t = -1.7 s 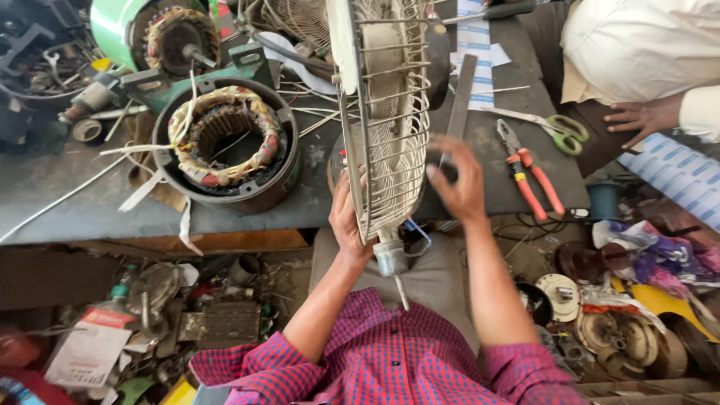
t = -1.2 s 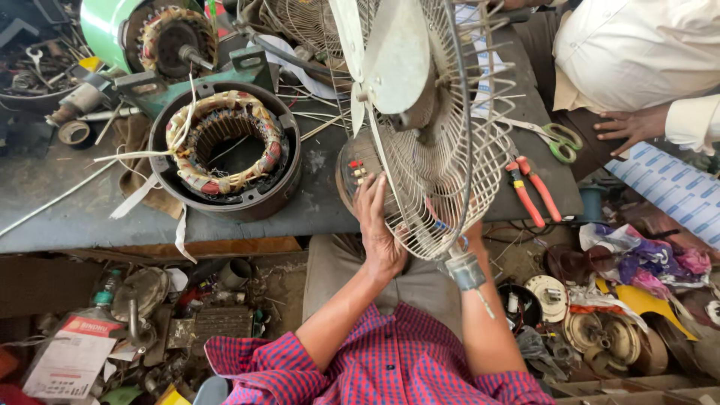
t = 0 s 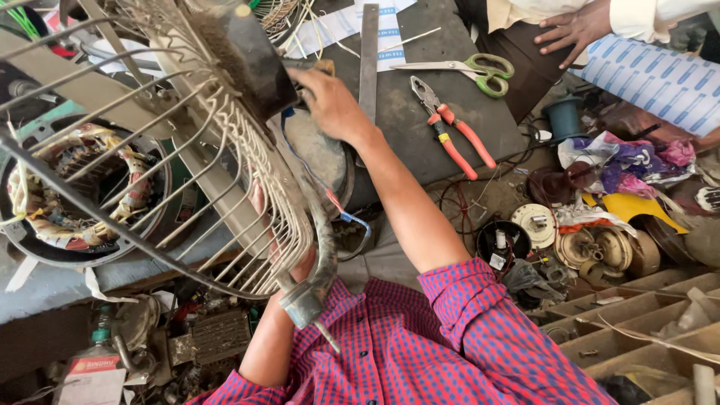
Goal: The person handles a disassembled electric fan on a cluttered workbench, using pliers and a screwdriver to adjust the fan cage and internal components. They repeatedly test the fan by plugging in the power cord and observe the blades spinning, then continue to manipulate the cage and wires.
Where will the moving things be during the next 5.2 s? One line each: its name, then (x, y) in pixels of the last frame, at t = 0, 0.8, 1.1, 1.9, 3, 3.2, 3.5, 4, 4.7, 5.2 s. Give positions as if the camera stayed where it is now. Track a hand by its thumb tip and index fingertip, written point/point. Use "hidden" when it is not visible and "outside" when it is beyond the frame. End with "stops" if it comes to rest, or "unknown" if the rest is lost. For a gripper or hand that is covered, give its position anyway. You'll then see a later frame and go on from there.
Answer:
metal table fan: (236, 141) (222, 155) (228, 149) (205, 141) (212, 165) (177, 240) stops
white power cord with plug: hidden (317, 92) (342, 71) (357, 71) (443, 174) (455, 187) (401, 255) (501, 295) (443, 318) (472, 291)
left hand: (321, 246)/(284, 220) (309, 202)/(261, 184) (309, 205)/(270, 184) (291, 210)/(259, 188) (285, 234)/(260, 213) (316, 287)/(311, 268) (406, 274)/(380, 214) (450, 346)/(471, 337) (422, 259)/(462, 227) (497, 347)/(502, 328)
right hand: (303, 96)/(290, 73) (320, 90)/(333, 84) (341, 68)/(358, 31) (371, 41)/(366, 26) (462, 164)/(454, 137) (474, 184)/(451, 162) (411, 281)/(403, 270) (485, 159)/(440, 136) (510, 395)/(486, 364) (526, 256)/(527, 219)

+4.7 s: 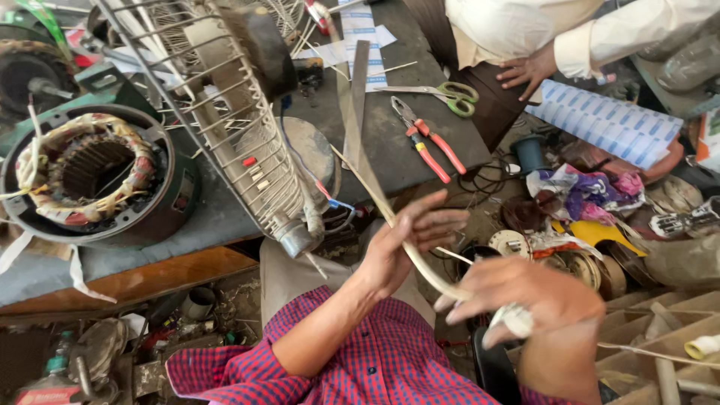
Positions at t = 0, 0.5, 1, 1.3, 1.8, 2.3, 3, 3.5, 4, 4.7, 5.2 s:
metal table fan: (238, 113) (238, 113) (238, 113) (238, 113) (238, 113) (238, 113) (238, 113) (238, 113) (238, 113) (269, 116) (283, 112)
white power cord with plug: (433, 279) (457, 274) (456, 234) (471, 280) (435, 279) (405, 265) (416, 284) (338, 285) (411, 198) (379, 173) (385, 259)
left hand: (414, 221)/(445, 198) (482, 321)/(485, 307) (465, 338)/(468, 299) (412, 214)/(437, 200) (467, 304)/(467, 297) (403, 314)/(404, 299) (399, 285)/(396, 282) (380, 289)/(378, 276) (302, 224)/(269, 192) (312, 218)/(253, 167) (318, 212)/(236, 170)
right hand: (496, 340)/(473, 315) (501, 229)/(499, 198) (435, 211)/(430, 178) (496, 296)/(474, 271) (436, 258)/(414, 233) (430, 265)/(416, 253) (293, 393)/(231, 350) (336, 315)/(317, 286) (416, 204)/(409, 194) (355, 204)/(361, 161) (354, 178)/(350, 132)

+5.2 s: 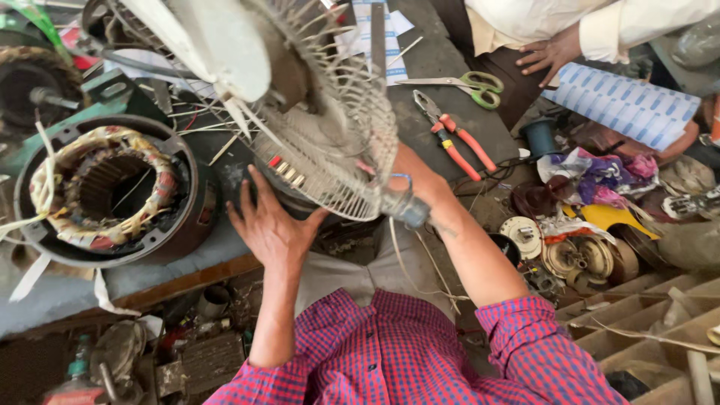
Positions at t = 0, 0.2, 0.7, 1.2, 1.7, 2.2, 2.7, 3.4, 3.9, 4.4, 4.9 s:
white power cord with plug: (399, 253) (405, 264) (455, 208) (558, 253) (533, 226) (530, 183) (508, 159) (404, 34) (392, 32) (336, 195) (317, 191)
left hand: (331, 208)/(248, 168) (336, 202)/(250, 168) (326, 207)/(252, 170) (339, 235)/(313, 202) (481, 202)/(499, 139) (484, 171)/(505, 126) (499, 171)/(505, 135) (467, 172)/(462, 167) (454, 186)/(447, 177) (496, 156)/(483, 144) (489, 154)/(505, 115)
right hand: (365, 172)/(360, 126) (374, 155)/(379, 114) (465, 157)/(459, 144) (615, 182)/(623, 170) (591, 177)/(601, 173) (542, 126)/(548, 117) (462, 53)/(466, 46) (408, 35)/(406, 31) (396, 31)/(394, 26) (397, 21)/(390, 18) (421, 13)/(414, 12)

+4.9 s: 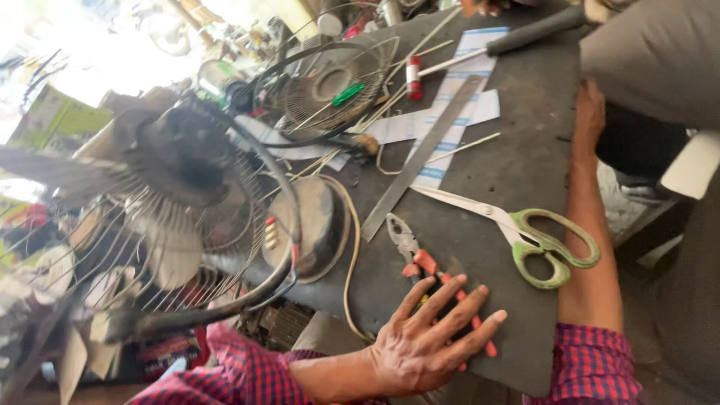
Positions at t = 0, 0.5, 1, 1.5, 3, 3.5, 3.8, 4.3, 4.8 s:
white power cord with plug: (351, 270) (377, 264) (406, 272) (415, 282) outside outside outside outside outside
left hand: (461, 358)/(501, 316) (447, 357)/(470, 324) (433, 385)/(446, 358) (413, 398)/(424, 373) (255, 345)/(226, 289) (256, 338)/(221, 294) (263, 334)/(233, 298) (263, 337)/(234, 302) (258, 337)/(228, 302)
right hand: (581, 80)/(576, 76) (585, 118)/(579, 102) (621, 112)/(621, 99) (626, 158)/(631, 143) outside outside outside outside outside

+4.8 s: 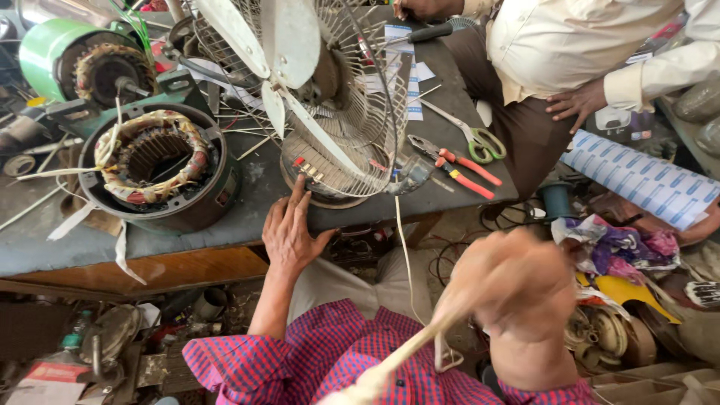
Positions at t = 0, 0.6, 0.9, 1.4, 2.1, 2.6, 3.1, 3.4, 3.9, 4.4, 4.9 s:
white power cord with plug: (433, 328) (443, 314) (577, 279) (572, 281) (540, 277) (530, 285) (526, 277) (515, 277) (505, 264) (504, 265) (393, 247)
left hand: (329, 229)/(306, 194) (328, 229)/(304, 193) (330, 228)/(308, 195) (335, 226)/(315, 193) (337, 223)/(312, 188) (339, 223)/(313, 191) (343, 222)/(317, 192) (347, 222)/(324, 191) (346, 221)/(324, 190) (346, 226)/(323, 197) (347, 229)/(322, 202)
right hand: (530, 320)/(502, 318) (497, 300)/(472, 299) (671, 315)/(646, 308) (612, 269)/(607, 257) (566, 269)/(560, 255) (549, 258)/(541, 244) (543, 254)/(535, 241) (529, 254)/(523, 238) (518, 246)/(512, 236) (526, 229)/(527, 221) (529, 182)/(510, 190)

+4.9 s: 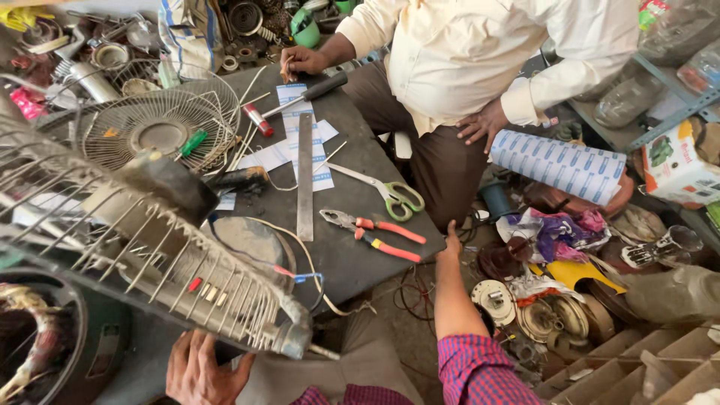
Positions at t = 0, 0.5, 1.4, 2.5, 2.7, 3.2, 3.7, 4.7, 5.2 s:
white power cord with plug: (343, 312) (384, 282) (361, 294) (359, 302) (349, 312) (464, 226) (486, 239) (436, 300) (371, 382)
left hand: (255, 338)/(212, 321) (255, 340)/(216, 321) (266, 336)/(232, 308) (264, 336)/(230, 314) (260, 336)/(227, 324) (260, 338)/(227, 326) (266, 339)/(226, 325) (253, 354)/(211, 329) (255, 359)/(222, 331)
right hand: (455, 214)/(442, 224) (451, 203)/(469, 204) (435, 205)/(461, 209) (442, 211)/(470, 197) (440, 213)/(468, 199) (488, 147)/(513, 136) (550, 186)/(551, 168) (462, 286)/(449, 264) (378, 383)/(364, 373)

